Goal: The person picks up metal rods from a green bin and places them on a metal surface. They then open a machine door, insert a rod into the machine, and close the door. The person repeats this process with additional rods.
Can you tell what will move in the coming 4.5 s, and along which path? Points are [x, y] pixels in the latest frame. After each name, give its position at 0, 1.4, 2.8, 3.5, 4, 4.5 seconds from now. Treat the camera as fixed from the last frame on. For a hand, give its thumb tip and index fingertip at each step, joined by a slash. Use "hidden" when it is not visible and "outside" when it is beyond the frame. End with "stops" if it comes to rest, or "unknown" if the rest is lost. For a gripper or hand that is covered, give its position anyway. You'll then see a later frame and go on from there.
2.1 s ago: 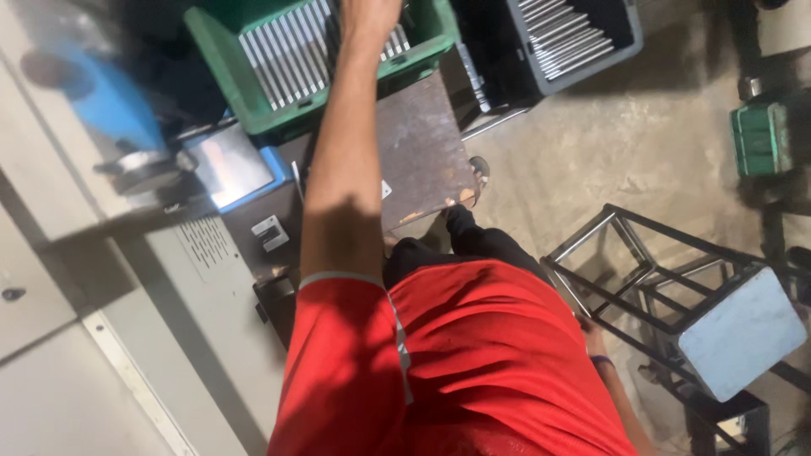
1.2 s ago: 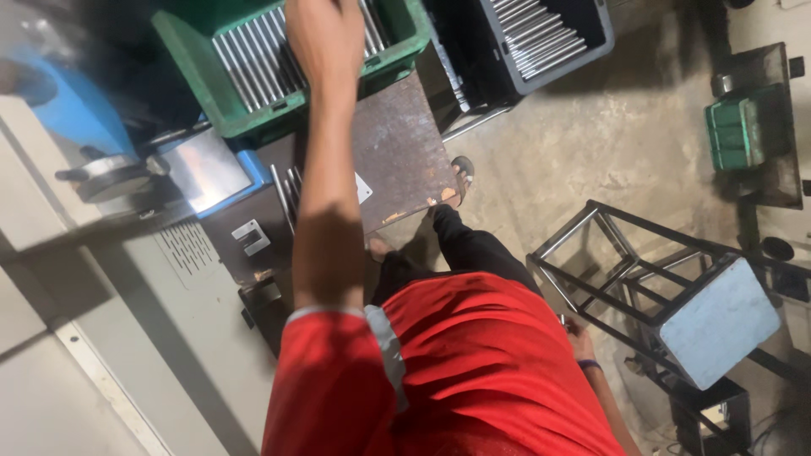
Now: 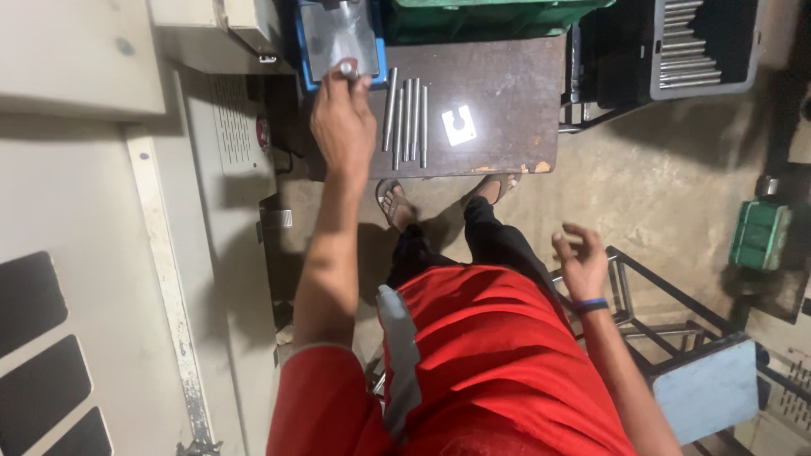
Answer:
shiny steel rod: [346, 70] [320, 62] hidden hidden hidden hidden
left hand: [366, 81]/[354, 68] [335, 59]/[314, 62] unknown
right hand: [556, 237]/[565, 227] [573, 300]/[574, 297] [565, 301]/[564, 301] [568, 303]/[565, 301] [573, 313]/[570, 310] [576, 307]/[573, 303]

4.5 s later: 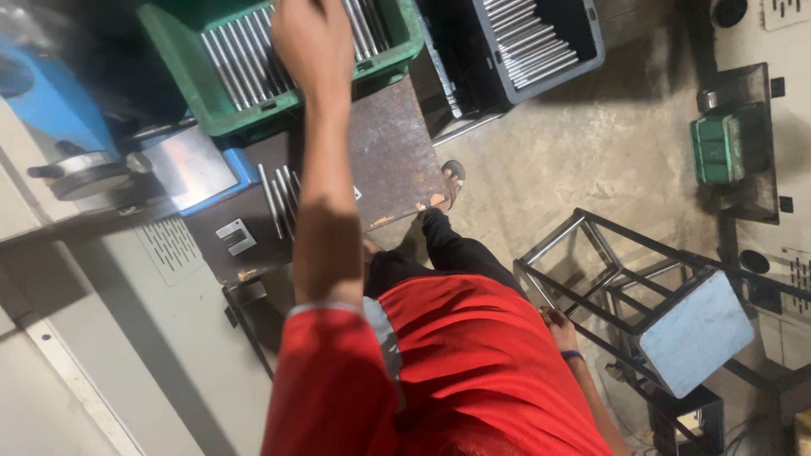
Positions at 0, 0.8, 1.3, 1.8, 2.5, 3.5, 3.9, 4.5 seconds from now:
shiny steel rod: hidden [570, 279] [559, 294] [471, 221] [333, 368] hidden hidden hidden
short steel rod: [368, 175] [368, 175] [368, 175] [331, 230] [351, 391] outside outside outside
left hand: [328, 9]/[320, 5] [385, 195]/[358, 171] [379, 207]/[354, 190] [347, 266]/[337, 254] [373, 447]/[351, 426] outside outside outside
right hand: [538, 304]/[536, 300] [555, 267]/[559, 261] [548, 256]/[550, 249] [465, 241]/[465, 233] [349, 353]/[354, 366] outside outside outside

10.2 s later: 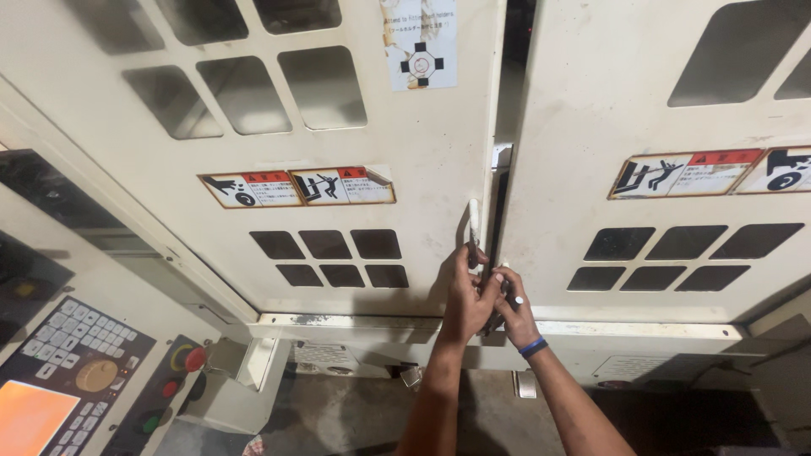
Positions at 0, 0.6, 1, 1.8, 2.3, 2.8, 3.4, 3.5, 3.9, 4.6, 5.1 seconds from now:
left hand: [496, 277]/[476, 246] [496, 277]/[476, 245] [497, 276]/[477, 245] [496, 277]/[478, 246] [497, 277]/[479, 246] [498, 279]/[479, 247] [498, 280]/[482, 252] [498, 279]/[482, 251] [500, 265]/[486, 247] [498, 258]/[486, 258] [501, 255]/[487, 254]
right hand: [493, 296]/[496, 270] [493, 295]/[496, 269] [493, 295]/[496, 270] [493, 296]/[496, 270] [493, 297]/[496, 271] [495, 297]/[497, 272] [496, 301]/[499, 273] [496, 302]/[503, 272] [496, 302]/[509, 269] [492, 306]/[492, 293] [493, 305]/[491, 291]

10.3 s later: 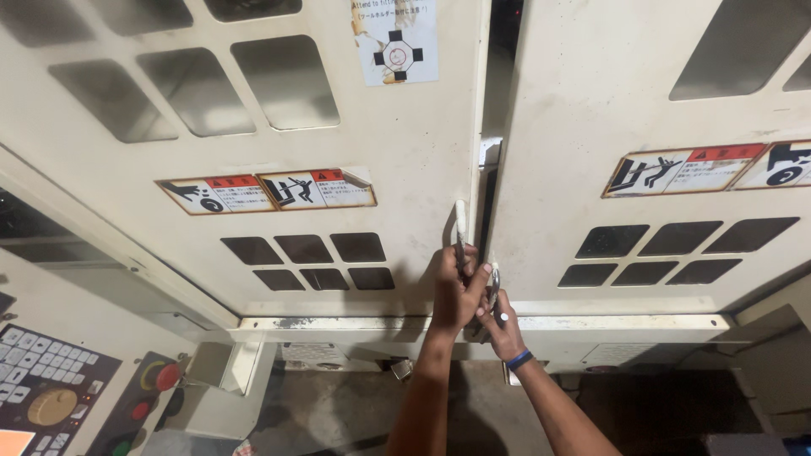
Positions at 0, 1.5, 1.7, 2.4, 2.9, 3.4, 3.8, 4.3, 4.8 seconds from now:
left hand: [488, 267]/[475, 254] [489, 260]/[475, 245] [489, 261]/[474, 246] stops
right hand: [479, 309]/[484, 304] [484, 310]/[483, 295] [484, 309]/[484, 297] [482, 310]/[486, 287] [481, 313]/[482, 286] [481, 310]/[481, 281] [482, 310]/[484, 287] stops

